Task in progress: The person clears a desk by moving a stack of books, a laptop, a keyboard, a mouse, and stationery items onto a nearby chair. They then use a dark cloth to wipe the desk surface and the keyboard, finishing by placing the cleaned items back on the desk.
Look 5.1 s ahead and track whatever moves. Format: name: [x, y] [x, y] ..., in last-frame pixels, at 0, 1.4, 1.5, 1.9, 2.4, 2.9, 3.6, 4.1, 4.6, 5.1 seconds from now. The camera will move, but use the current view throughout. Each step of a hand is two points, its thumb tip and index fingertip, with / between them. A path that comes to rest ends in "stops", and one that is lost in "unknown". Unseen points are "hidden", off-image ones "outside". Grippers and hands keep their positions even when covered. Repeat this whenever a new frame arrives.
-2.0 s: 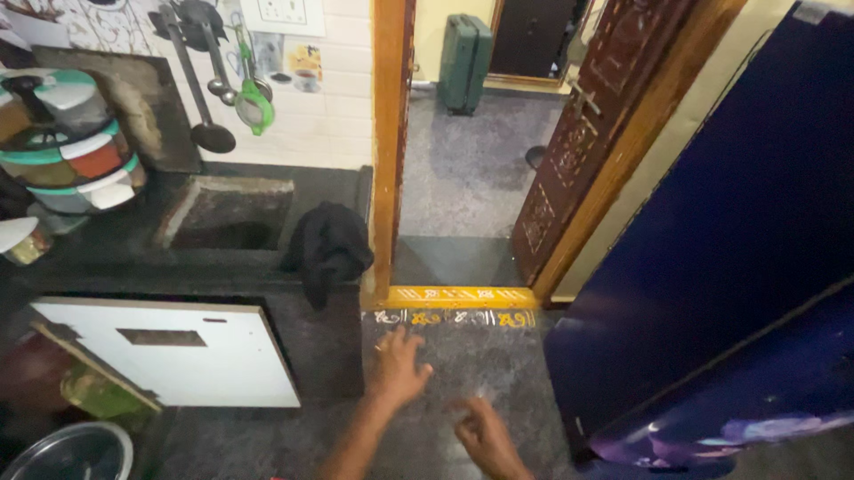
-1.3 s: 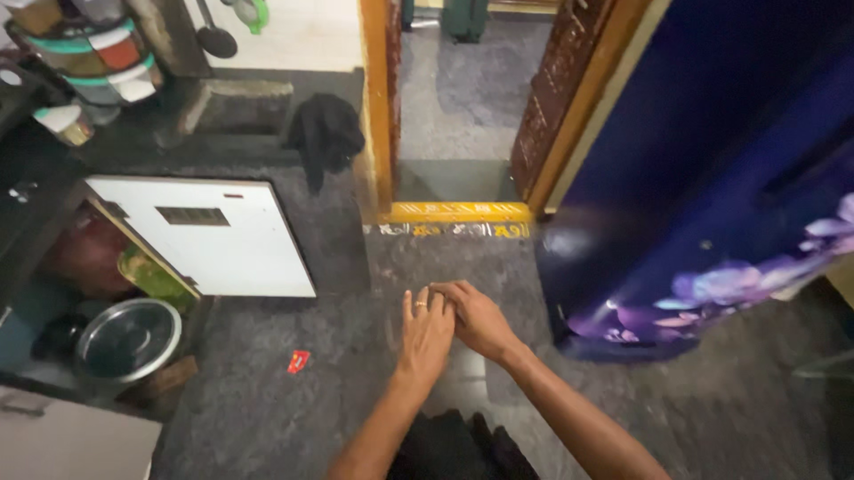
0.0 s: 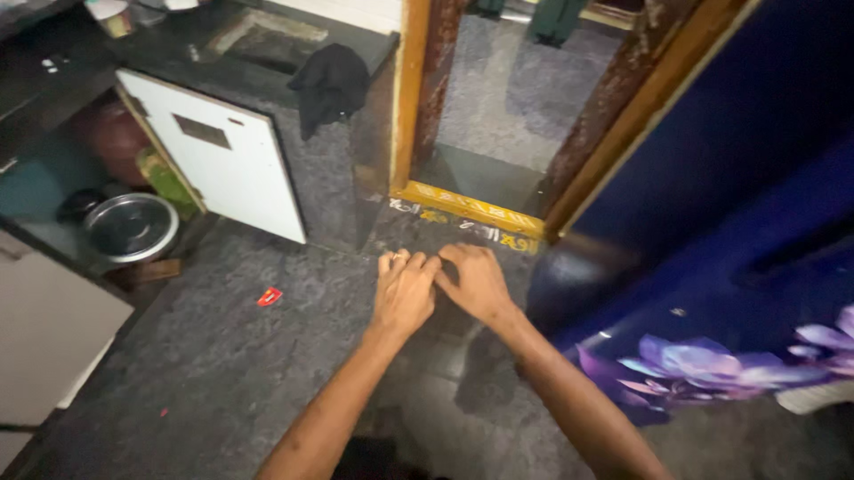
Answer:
black cloth: [327, 83] [327, 83] [338, 81] [477, 71] [521, 38] outside outside outside outside outside
left hand: [429, 281]/[436, 263] [366, 86]/[321, 55] [362, 91]/[339, 71] [469, 85]/[470, 71] [516, 56]/[513, 42] outside outside outside outside outside
right hand: [437, 274]/[443, 259] [412, 102]/[405, 80] [427, 97]/[421, 72] [483, 83]/[485, 46] [529, 41]/[538, 7] outside outside outside outside outside

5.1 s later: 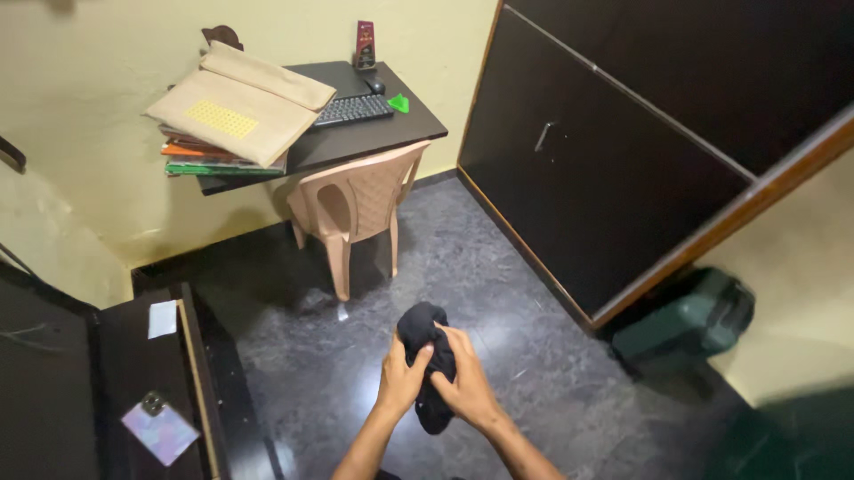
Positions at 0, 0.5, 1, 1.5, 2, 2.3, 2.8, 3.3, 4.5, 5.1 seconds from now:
black cloth: [430, 357] [431, 276] [380, 181] [354, 178] [346, 174] [345, 161] [364, 195] [456, 229] [585, 263] [583, 256]
pink plastic chair: [355, 207] [355, 207] [355, 207] [355, 207] [374, 205] [375, 200] [377, 217] [448, 247] [541, 267] [549, 269]
left hand: [430, 345]/[414, 321] [424, 281]/[416, 250] [373, 192]/[373, 169] [347, 190]/[348, 172] [341, 187]/[341, 176] [339, 167]/[340, 155] [397, 193]/[391, 177] [495, 231]/[494, 214] [592, 257]/[592, 244] [591, 255]/[591, 245]
right hand: [438, 371]/[438, 324] [443, 287]/[440, 264] [401, 183]/[395, 183] [386, 172]/[389, 172] [384, 162]/[383, 170] [386, 163]/[385, 169] [421, 181]/[418, 183] [516, 218]/[512, 219] [622, 248]/[645, 246] [643, 245]/[672, 236]

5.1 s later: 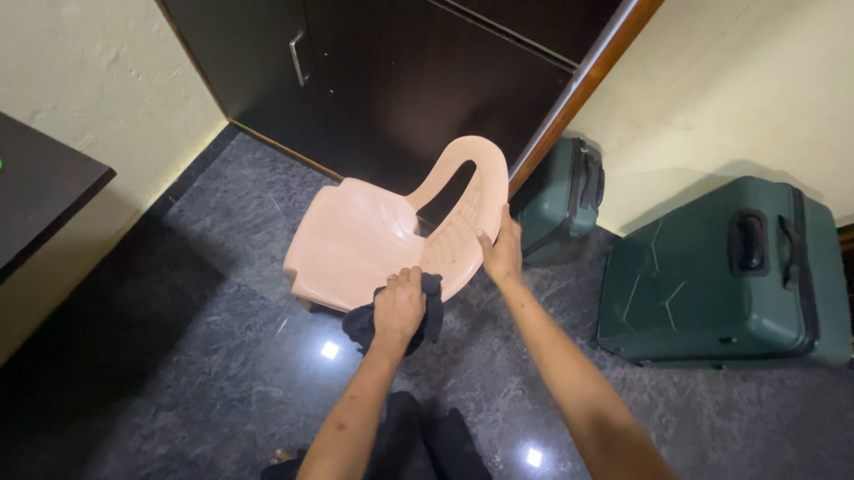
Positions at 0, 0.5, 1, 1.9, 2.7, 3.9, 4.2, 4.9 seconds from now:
black cloth: [411, 317] [399, 329] [455, 348] [465, 252] [471, 246] stops
left hand: [423, 293]/[415, 279] [386, 322]/[380, 303] [412, 340]/[403, 303] [438, 313]/[437, 286] [398, 312]/[396, 292] outside outside outside
right hand: [479, 231]/[508, 203] [402, 346]/[396, 295] [471, 311]/[485, 299] [446, 273]/[449, 246] [407, 286]/[402, 265] outside outside outside

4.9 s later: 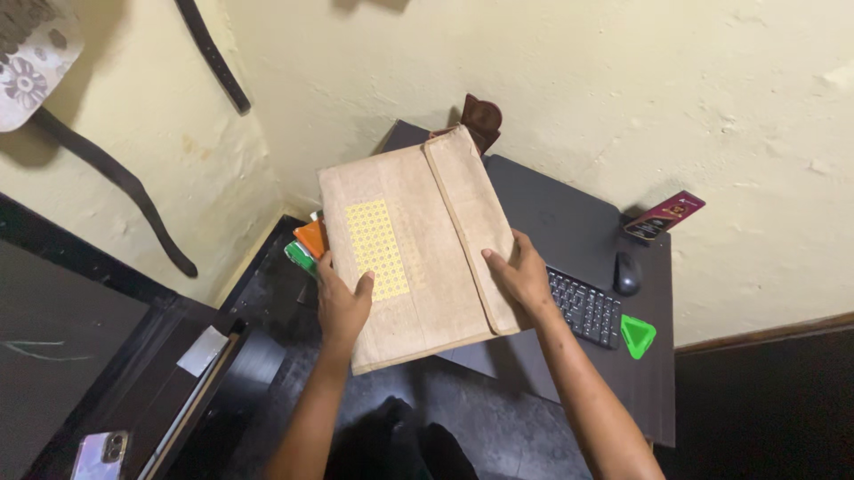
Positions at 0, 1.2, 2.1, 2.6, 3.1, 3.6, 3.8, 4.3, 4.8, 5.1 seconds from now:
beige fabric folder with yellow patch: [420, 249] [344, 352] outside outside outside [179, 438] [169, 430] [164, 414] stops
left hand: [371, 276]/[326, 252] [274, 398]/[251, 372] outside outside outside [96, 443]/[78, 410] [121, 476]/[131, 427] [156, 466]/[157, 438] [216, 456]/[218, 432] [299, 398]/[306, 374]
right hand: [484, 253]/[513, 231] [431, 381]/[448, 355] outside outside outside outside/[219, 465] [185, 477]/[213, 444] [222, 466]/[246, 439] [244, 443]/[255, 413] [344, 384]/[352, 360]

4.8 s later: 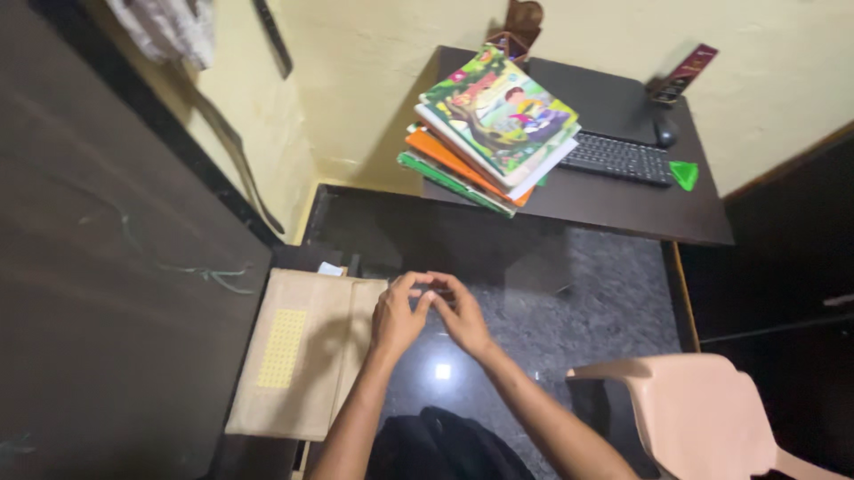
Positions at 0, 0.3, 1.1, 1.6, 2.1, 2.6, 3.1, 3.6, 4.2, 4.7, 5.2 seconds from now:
books with green illustrated cover: [500, 109] [500, 109] [492, 119] [498, 118] [470, 119] [352, 285] [301, 332] stops
bright orange Byte Code book with papers: [540, 172] [540, 172] [540, 172] [540, 172] [540, 172] [540, 172] [540, 172] [540, 172] [497, 128] [513, 110] [496, 132]
left hand: [432, 294]/[427, 278] [479, 240]/[475, 225] [513, 141]/[456, 140] [500, 129]/[484, 130] [455, 144]/[444, 134] [316, 311]/[293, 302] [300, 343]/[292, 322] [373, 251]/[370, 238] [477, 186]/[454, 169] [492, 163]/[454, 157] [489, 149]/[474, 151]
right hand: [432, 298]/[431, 277] [506, 225]/[504, 209] [522, 106]/[537, 91] [530, 99]/[541, 97] [512, 96]/[502, 99] [382, 280]/[386, 286] [336, 354]/[328, 328] [374, 253]/[369, 237] [521, 118]/[537, 83] [544, 77]/[553, 82] [520, 100]/[527, 104]

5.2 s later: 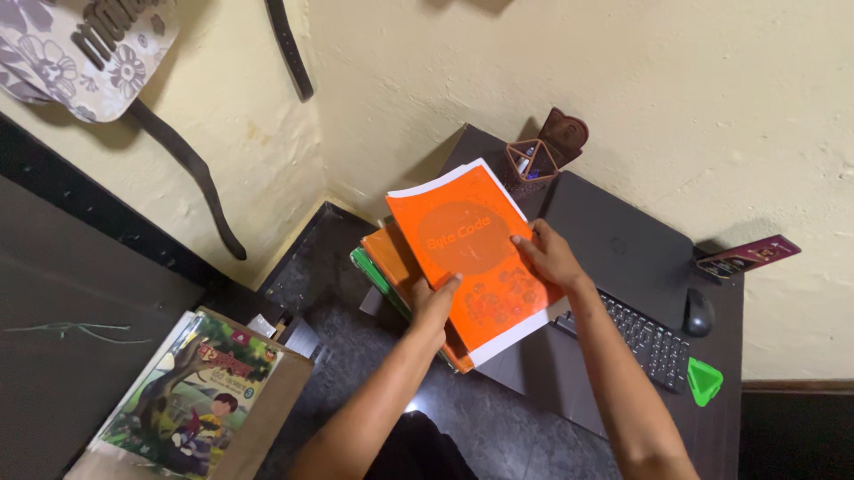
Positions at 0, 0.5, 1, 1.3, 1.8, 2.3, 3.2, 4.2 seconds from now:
bright orange Byte Code book with papers: [474, 260] [447, 285] [522, 256] [468, 273] [440, 274] [414, 291] [229, 355] [201, 367]
left hand: [458, 277]/[446, 267] [407, 291]/[407, 285] [398, 275]/[358, 256] [378, 252]/[364, 241] [411, 304]/[387, 291] [386, 310]/[394, 305] [183, 367]/[174, 334] [390, 328]/[392, 307]
right hand: [512, 236]/[522, 239] [486, 260]/[500, 247] [587, 241]/[585, 241] [525, 254]/[526, 253] [484, 247]/[492, 244] [446, 278]/[454, 264] [259, 358]/[264, 348] [425, 286]/[424, 277]

